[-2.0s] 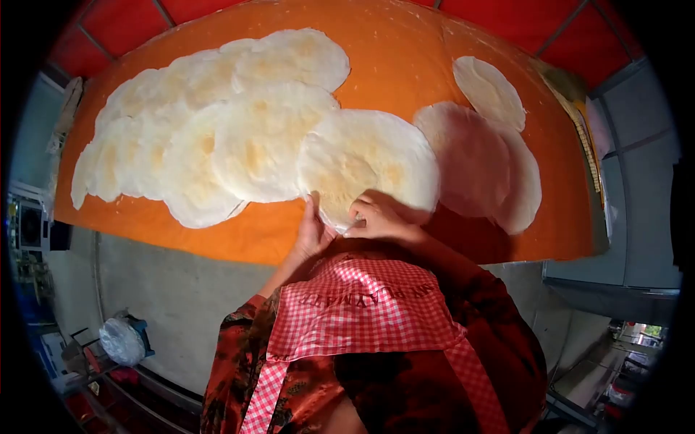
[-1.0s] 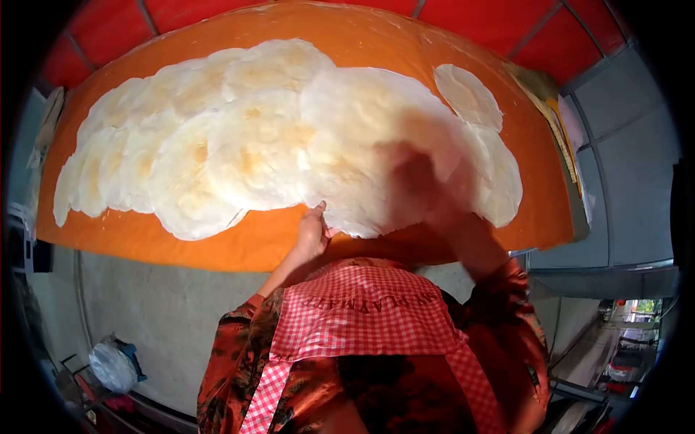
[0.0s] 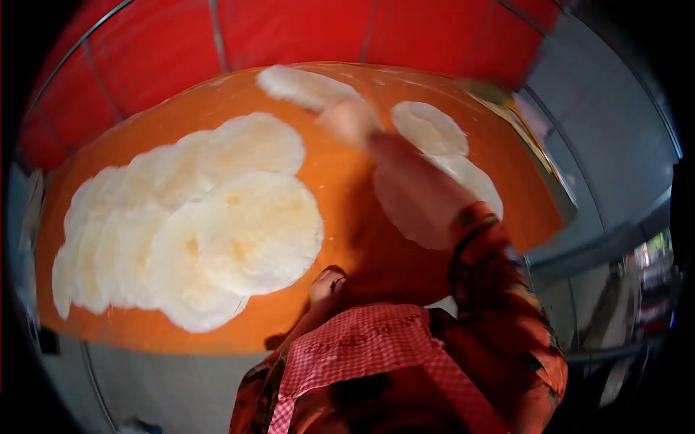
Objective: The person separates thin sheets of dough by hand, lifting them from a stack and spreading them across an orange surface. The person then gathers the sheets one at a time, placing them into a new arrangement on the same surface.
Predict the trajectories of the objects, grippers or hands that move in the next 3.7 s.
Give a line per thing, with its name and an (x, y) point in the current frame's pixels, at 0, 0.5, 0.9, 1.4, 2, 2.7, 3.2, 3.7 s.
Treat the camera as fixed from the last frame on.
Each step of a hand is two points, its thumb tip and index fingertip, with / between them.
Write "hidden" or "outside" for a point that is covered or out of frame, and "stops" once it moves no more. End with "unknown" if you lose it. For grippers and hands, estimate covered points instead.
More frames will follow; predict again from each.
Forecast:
thin round dough sheet: (307, 89) (309, 137) stops
thin round dough sheet: (413, 206) (417, 197) (426, 199) (403, 141) (331, 239) stops
thin round dough sheet: (476, 184) (476, 184) (476, 184) (476, 184) (476, 184) (465, 195) (414, 189) (380, 241)
left hand: (342, 281)/(341, 279) (343, 279)/(343, 279) (349, 282)/(344, 282) (340, 291)/(339, 290) (317, 310)/(317, 314) (344, 299)/(342, 301) (347, 266)/(350, 255) (347, 270)/(349, 270)
right hand: (325, 126)/(324, 115) (448, 231)/(453, 229) (460, 225)/(458, 225) (392, 185)/(385, 167) (435, 227)/(439, 220) (495, 204)/(495, 201) (402, 227)/(400, 221) (397, 231)/(397, 231)

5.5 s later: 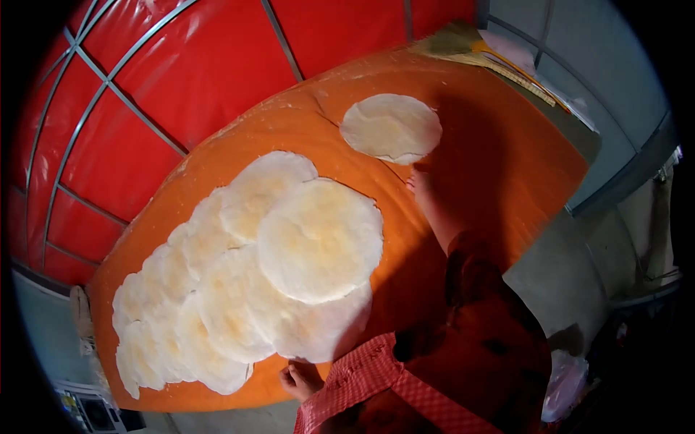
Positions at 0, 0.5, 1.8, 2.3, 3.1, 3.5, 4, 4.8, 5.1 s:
thin round dough sheet: (391, 128) (374, 115) (333, 270) (335, 269) (340, 273) (341, 271) (338, 258) (310, 266) (307, 263)
left hand: (292, 366)/(293, 365) (292, 368)/(296, 370) (315, 315)/(318, 310) (319, 310)/(320, 311) (318, 315)/(323, 316) (317, 315)/(325, 313) (336, 319)/(339, 308) (286, 305)/(292, 296) (284, 303)/(290, 296)
right hand: (413, 167)/(411, 169) (390, 97)/(392, 97) (334, 319)/(332, 307) (337, 296)/(335, 291) (347, 310)/(346, 308) (335, 322)/(335, 307) (315, 245)/(322, 235) (374, 257)/(377, 246) (367, 269)/(370, 275)

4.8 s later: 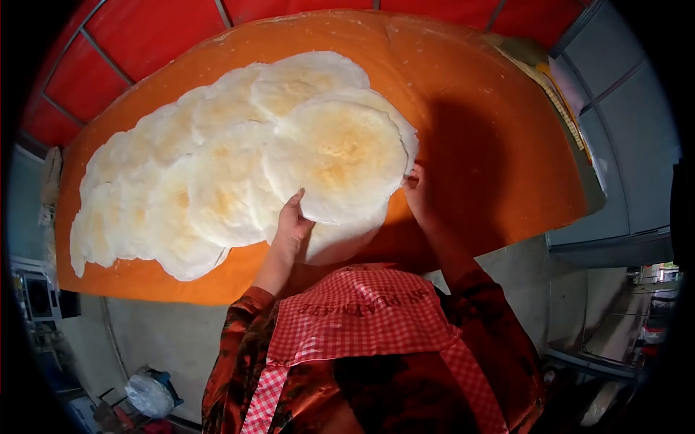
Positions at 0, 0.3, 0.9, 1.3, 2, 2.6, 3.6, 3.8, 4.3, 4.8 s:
thin round dough sheet: (326, 237) (326, 237) (326, 237) (326, 237) (326, 237) (326, 237) (326, 237) (326, 237) (326, 237) (316, 219)
thin round dough sheet: (339, 161) (338, 156) (343, 148) (324, 86) (329, 137) (348, 140) (348, 138) (346, 136) (341, 145) (294, 151)
left hand: (302, 189)/(309, 183) (301, 186)/(307, 182) (318, 186)/(327, 183) (275, 190)/(316, 176) (312, 184)/(315, 182) (322, 199)/(321, 197) (317, 174)/(324, 173) (323, 167)/(330, 162) (331, 188)/(328, 183) (277, 249)/(276, 245)
right hand: (404, 177)/(409, 168) (398, 182)/(395, 191) (370, 166)/(379, 152) (336, 74)/(327, 47) (390, 128)/(386, 133) (409, 143)/(410, 143) (411, 174)/(415, 173) (401, 191)/(402, 191) (365, 177)/(355, 170) (335, 188)/(323, 184)

